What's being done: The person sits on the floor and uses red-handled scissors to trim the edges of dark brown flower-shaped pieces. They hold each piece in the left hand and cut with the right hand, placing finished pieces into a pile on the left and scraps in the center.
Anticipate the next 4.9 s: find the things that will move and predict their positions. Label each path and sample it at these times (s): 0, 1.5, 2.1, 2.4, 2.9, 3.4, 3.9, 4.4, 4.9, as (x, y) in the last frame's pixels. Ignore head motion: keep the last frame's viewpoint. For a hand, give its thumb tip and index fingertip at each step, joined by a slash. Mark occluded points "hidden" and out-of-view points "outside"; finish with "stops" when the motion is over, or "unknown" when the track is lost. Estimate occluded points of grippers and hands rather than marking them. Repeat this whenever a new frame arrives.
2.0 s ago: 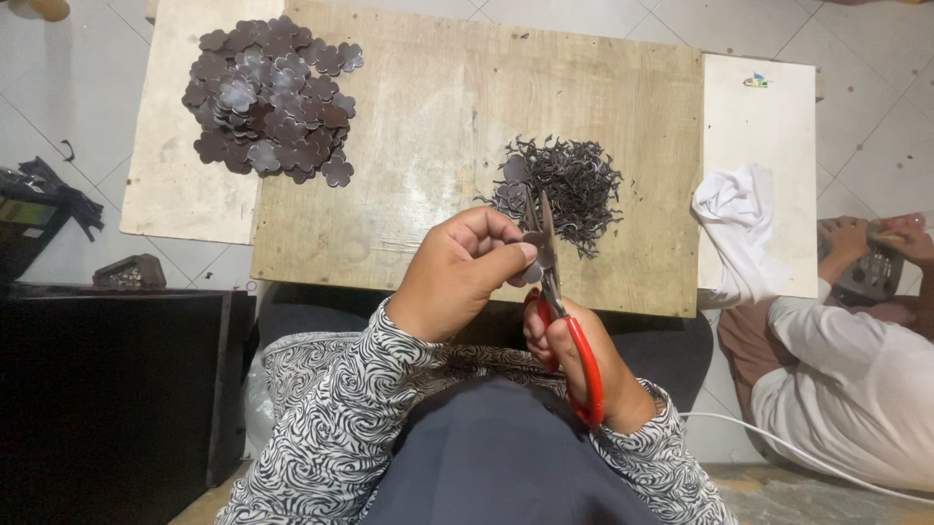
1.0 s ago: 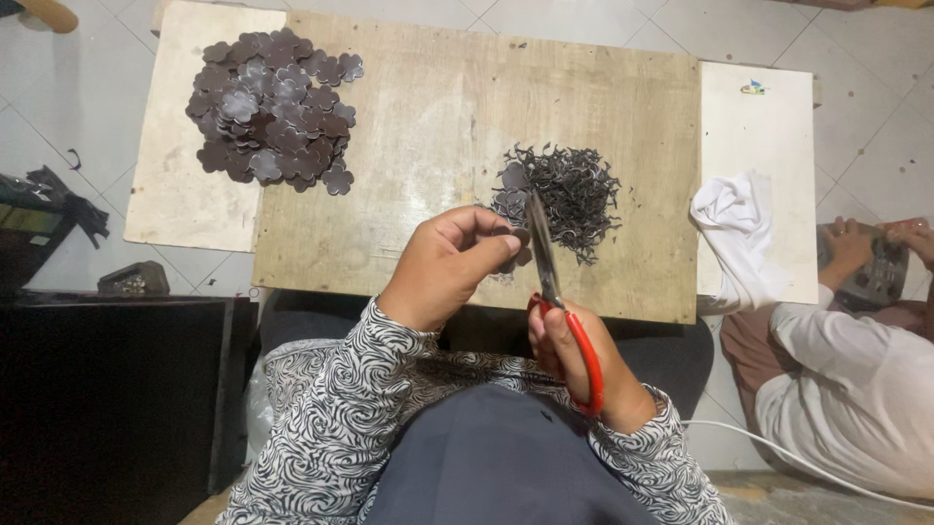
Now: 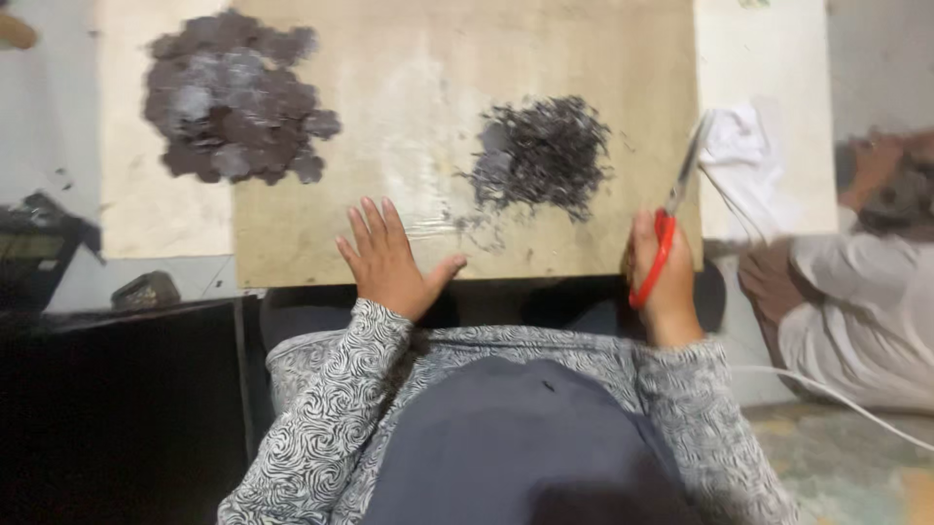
red-handled scissors: (668, 213) (653, 162) (627, 171) (629, 161) (642, 173) (649, 180) (690, 213) (658, 231) (633, 250)
dark brown flower-shaped piece: (495, 139) (505, 169) (515, 158) (549, 185) (549, 196) (562, 209) (564, 237) (540, 199) (522, 212)
left hand: (463, 262)/(386, 203) (508, 179)/(496, 161) (494, 179)/(492, 156) (517, 198)/(519, 168) (522, 204)/(530, 191) (528, 217)/(524, 203) (534, 233)/(522, 236) (531, 217)/(529, 195) (529, 208)/(552, 202)
right hand: (644, 217)/(639, 240) (633, 177)/(666, 166) (591, 186)/(604, 191) (570, 183)/(592, 181) (584, 189)/(597, 187) (586, 211)/(600, 197) (586, 236)/(617, 218) (589, 250)/(601, 227) (580, 282)/(575, 261)

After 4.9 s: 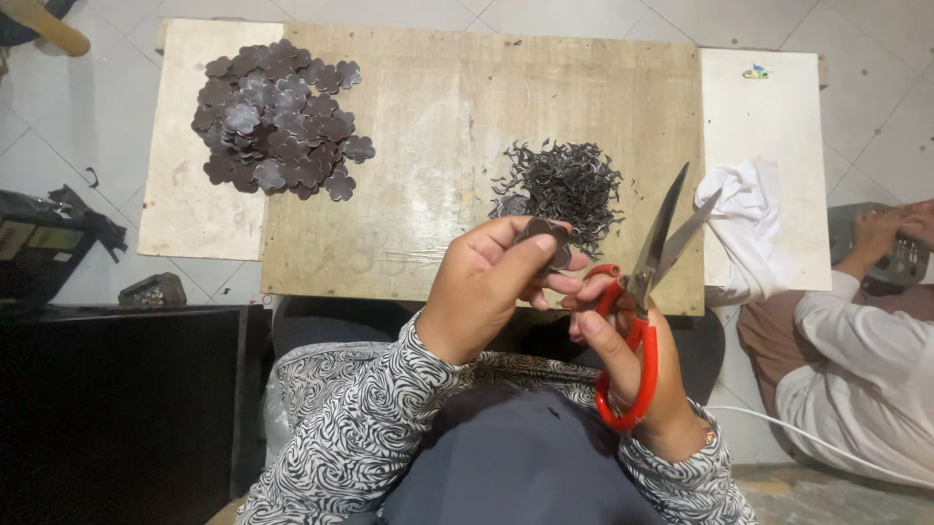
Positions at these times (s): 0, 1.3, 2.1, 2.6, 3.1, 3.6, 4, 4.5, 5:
red-handled scissors: (638, 289) (570, 303) (574, 302) (573, 303) (571, 304) (571, 300) (569, 302) stops
dark brown flower-shaped piece: (544, 242) (548, 239) (553, 245) (545, 245) (546, 243) (542, 237) (535, 236) (525, 235) (523, 245)
left hand: (544, 241)/(565, 237) (548, 234)/(549, 235) (550, 240)/(550, 244) (542, 239)/(546, 243) (543, 243)/(543, 232) (543, 241)/(540, 217) (538, 241)/(531, 204) (530, 240)/(518, 194) (531, 252)/(512, 195)
right hand: (586, 314)/(582, 294) (560, 323)/(530, 311) (566, 319)/(541, 322) (564, 319)/(549, 334) (567, 324)/(542, 331) (570, 317)/(552, 339) (565, 322)/(552, 342) (560, 317)/(554, 342) (555, 329)/(551, 343)

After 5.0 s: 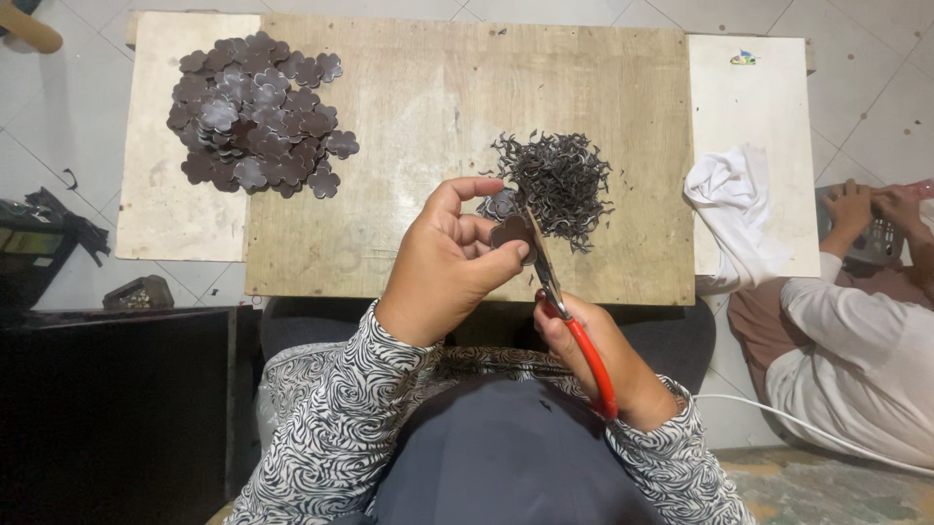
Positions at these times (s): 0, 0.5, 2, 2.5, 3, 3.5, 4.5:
red-handled scissors: (555, 300) (554, 299) (577, 280) (553, 294) (553, 297) (556, 293) (549, 299)
left hand: (520, 246)/(499, 189) (519, 242)/(506, 206) (529, 240)/(536, 230) (525, 238)/(522, 221) stops
right hand: (547, 323)/(543, 337) (546, 314)/(541, 336) (574, 287)/(553, 315) (544, 316)/(527, 324) (538, 315)/(535, 327) (548, 302)/(545, 335) (544, 319)/(527, 331)

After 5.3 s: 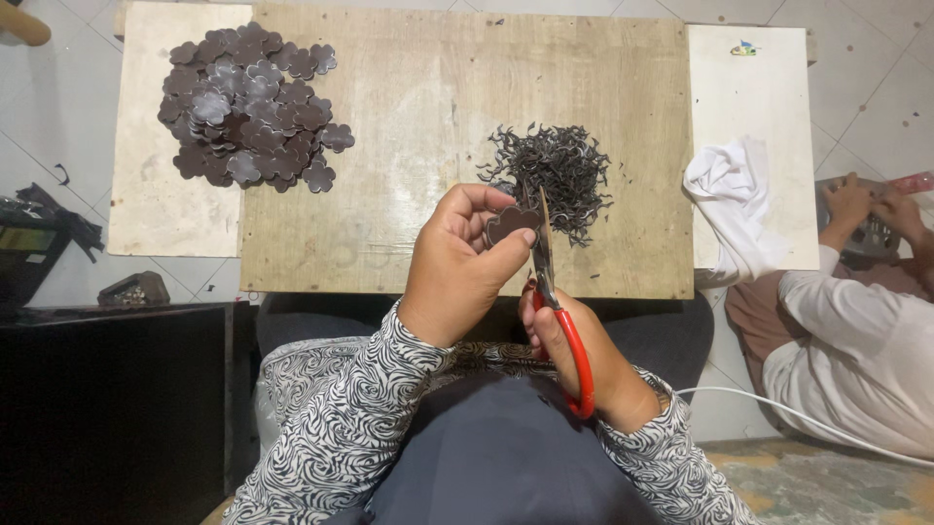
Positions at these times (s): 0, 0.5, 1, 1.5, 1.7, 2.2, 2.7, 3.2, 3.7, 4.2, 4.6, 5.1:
red-handled scissors: (546, 290) (546, 288) (547, 290) (544, 295) (544, 294) (543, 297) (544, 297) (547, 295) (552, 294) (558, 289) (554, 288) (564, 279)
dark brown flower-shaped piece: (514, 227) (514, 225) (507, 224) (506, 232) (506, 232) (501, 231) (507, 234) (522, 243) (531, 251) (540, 246) (524, 240) (507, 227)
left hand: (526, 233)/(511, 205) (527, 230)/(511, 200) (521, 231)/(504, 198) (513, 244)/(498, 197) (518, 244)/(499, 197) (509, 242)/(489, 194) (517, 248)/(498, 200) (523, 248)/(514, 240) (533, 247)/(532, 248) (539, 241)/(536, 246) (526, 238)/(524, 239) (517, 235)/(516, 223)
right hand: (541, 310)/(527, 328) (541, 309)/(527, 324) (543, 308)/(535, 331) (542, 322)/(532, 330) (541, 321)/(529, 331) (546, 323)/(538, 337) (546, 325)/(531, 332) (559, 325)/(525, 328) (567, 322)/(527, 333) (557, 308)/(535, 319) (555, 308)/(543, 329) (554, 290)/(543, 315)

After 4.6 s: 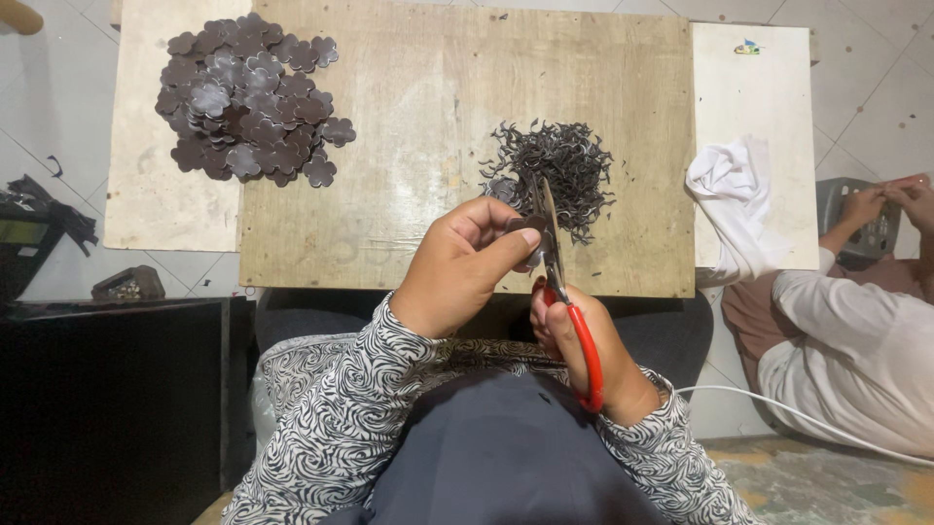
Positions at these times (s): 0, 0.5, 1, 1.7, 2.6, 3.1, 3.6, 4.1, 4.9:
dark brown flower-shaped piece: (527, 238) (510, 224) (506, 224) (517, 222) (514, 222) stops
left hand: (529, 235)/(527, 237) (520, 232)/(519, 220) (517, 231)/(513, 224) (531, 227)/(521, 215) (528, 227)/(517, 218) (523, 226)/(516, 218) (516, 222)/(514, 215) (518, 230)/(511, 204) (520, 234)/(498, 201)
right hand: (557, 306)/(544, 327) (556, 288)/(544, 313) (541, 314)/(520, 321) (547, 306)/(525, 321) (549, 300)/(534, 327) (547, 299)/(534, 326) (547, 297)/(535, 327) (541, 317)/(519, 320) (539, 318)/(527, 329)

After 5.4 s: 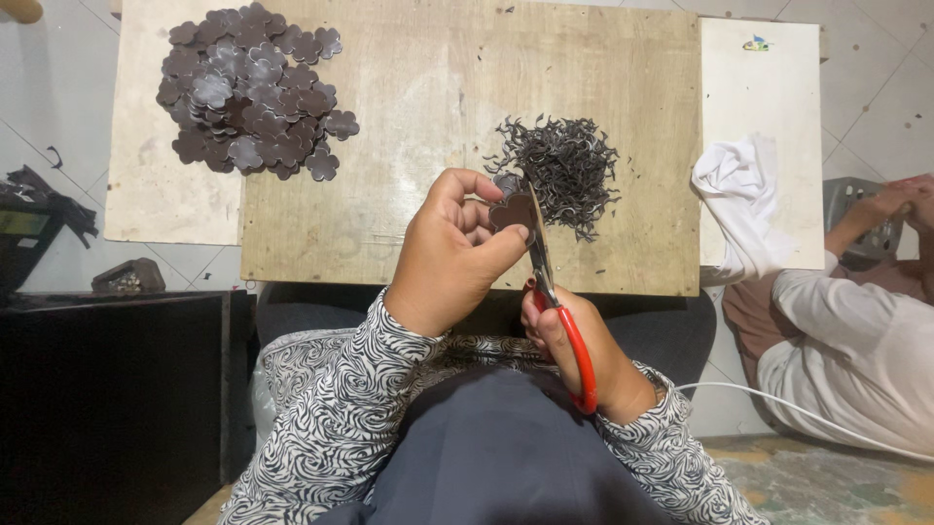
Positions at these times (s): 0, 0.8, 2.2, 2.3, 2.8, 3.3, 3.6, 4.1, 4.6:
dark brown flower-shaped piece: (512, 214) (536, 239) (523, 234) (520, 232) (515, 221) (511, 211) (499, 212) (517, 219) (519, 223)
left hand: (520, 231)/(500, 196) (536, 241)/(536, 242) (525, 237)/(524, 230) (522, 234)/(521, 228) (509, 220)/(513, 219) (517, 221)/(514, 211) (504, 217)/(503, 206) (520, 230)/(518, 232) (526, 233)/(523, 235)
right hand: (547, 315)/(532, 329) (563, 323)/(523, 327) (553, 299)/(547, 329) (552, 299)/(546, 329) (547, 296)/(539, 324) (550, 290)/(542, 321) (552, 293)/(532, 315) (539, 316)/(521, 317) (539, 316)/(520, 315)

